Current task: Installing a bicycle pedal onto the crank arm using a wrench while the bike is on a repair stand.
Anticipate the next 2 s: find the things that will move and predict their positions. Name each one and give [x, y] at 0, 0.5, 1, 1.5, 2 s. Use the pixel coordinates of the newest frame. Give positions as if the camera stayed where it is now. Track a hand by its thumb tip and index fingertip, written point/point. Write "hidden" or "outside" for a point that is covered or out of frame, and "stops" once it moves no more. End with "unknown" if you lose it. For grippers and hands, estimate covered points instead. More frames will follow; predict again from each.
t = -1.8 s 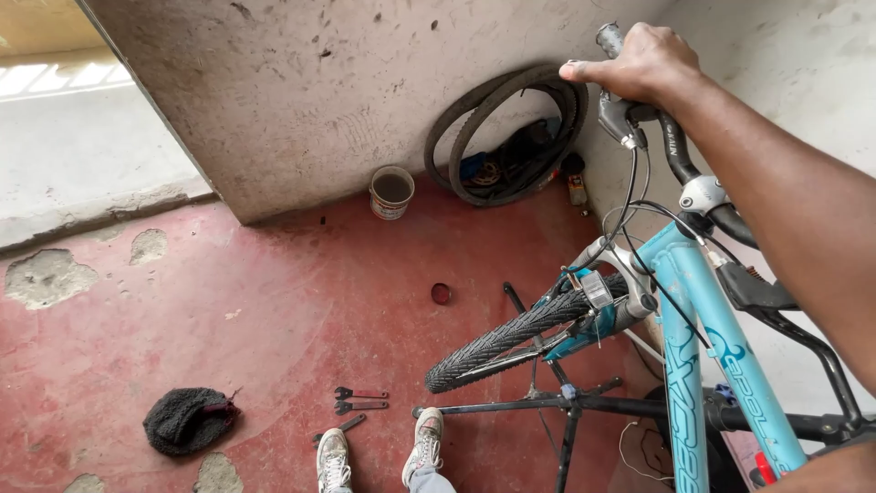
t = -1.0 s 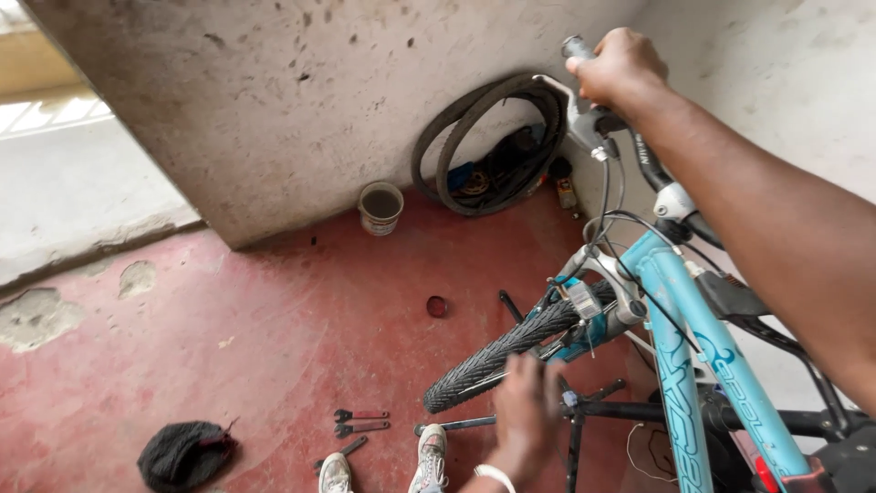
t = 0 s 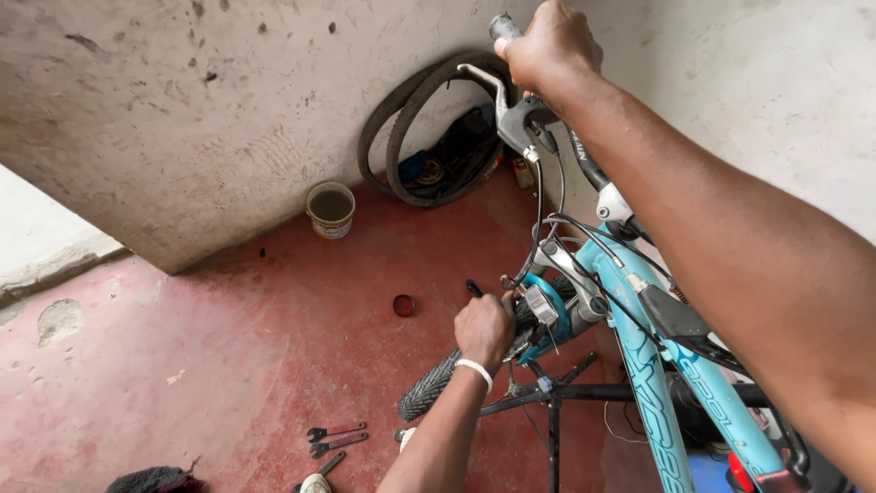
bicycle front wheel with knobby black tire: [479, 349] [477, 348] [504, 328] [491, 390] [513, 371]
black bicycle handlebar with grips and brake levers: [615, 203] [613, 194] [668, 149] stops
left hand: [508, 294]/[494, 325] [515, 336]/[490, 323] [501, 380]/[469, 359] [520, 423]/[469, 396] [464, 372]/[471, 394]
right hand: [504, 47]/[525, 63] [499, 44]/[520, 66] [588, 132]/[597, 75] [500, 457]/[516, 438] [490, 425]/[510, 413]

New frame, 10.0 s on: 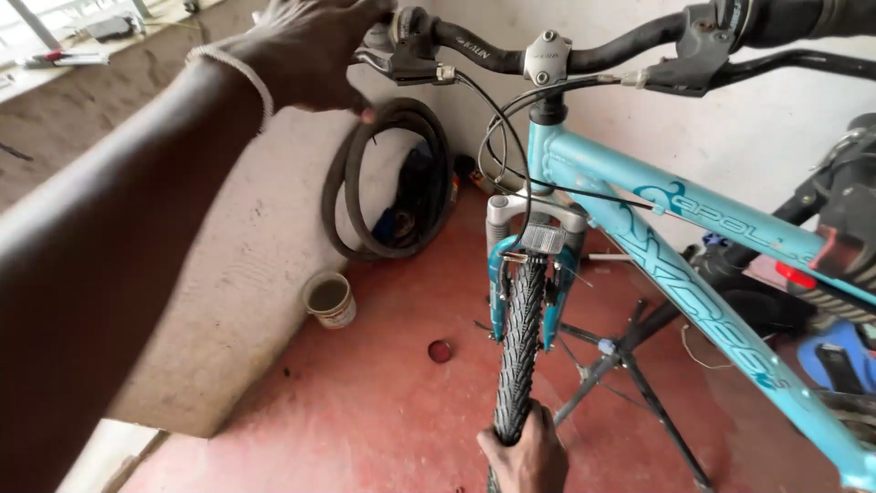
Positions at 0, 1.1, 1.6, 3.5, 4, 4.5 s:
bicycle front wheel with knobby black tire: [521, 342] [555, 349] [552, 351] [548, 363] stops
black bicycle handlebar with grips and brake levers: hidden [548, 88] [542, 93] [517, 104] [515, 107] [515, 117]
right hand: [491, 433]/[519, 415] [545, 440]/[579, 423] [540, 441]/[570, 429] unknown

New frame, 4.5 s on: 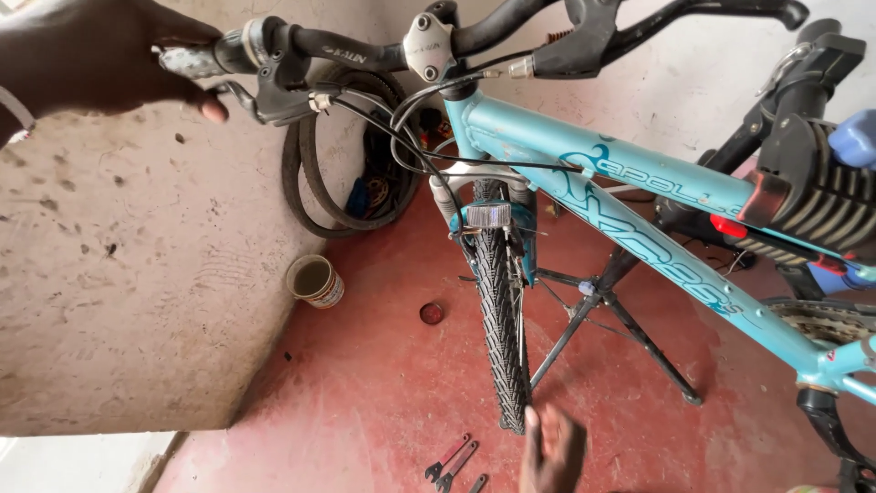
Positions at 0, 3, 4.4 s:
bicycle front wheel with knobby black tire: [501, 312] [547, 305] [511, 323]
black bicycle handlebar with grips and brake levers: [428, 48] [337, 63] [310, 77]
left hand: [219, 129]/[220, 47] [160, 72]/[191, 96] [189, 108]/[205, 91]
right hand: [524, 432]/[547, 424] [566, 386]/[587, 372] [494, 248]/[491, 235]

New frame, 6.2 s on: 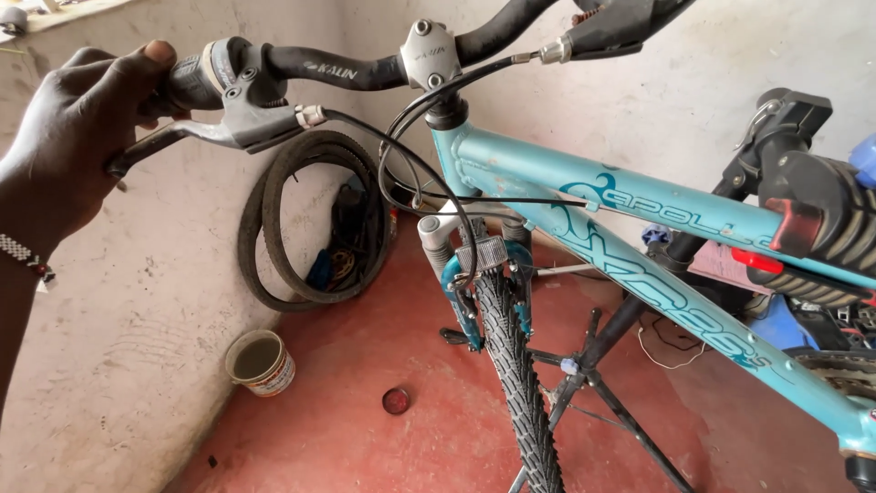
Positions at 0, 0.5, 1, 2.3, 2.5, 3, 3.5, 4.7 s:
bicycle front wheel with knobby black tire: [512, 359] [521, 356] [523, 381] [494, 388] [492, 390] [487, 385] [480, 391] [465, 391]
black bicycle handlebar with grips and brake levers: [430, 58] [202, 72] [185, 105] hidden hidden hidden hidden hidden
left hand: [157, 50]/[185, 104] [167, 41]/[202, 68] [142, 81]/[169, 115] [467, 281]/[431, 243] [470, 281]/[437, 237] [453, 304]/[444, 303] [492, 307]/[452, 298] [437, 291]/[440, 296]

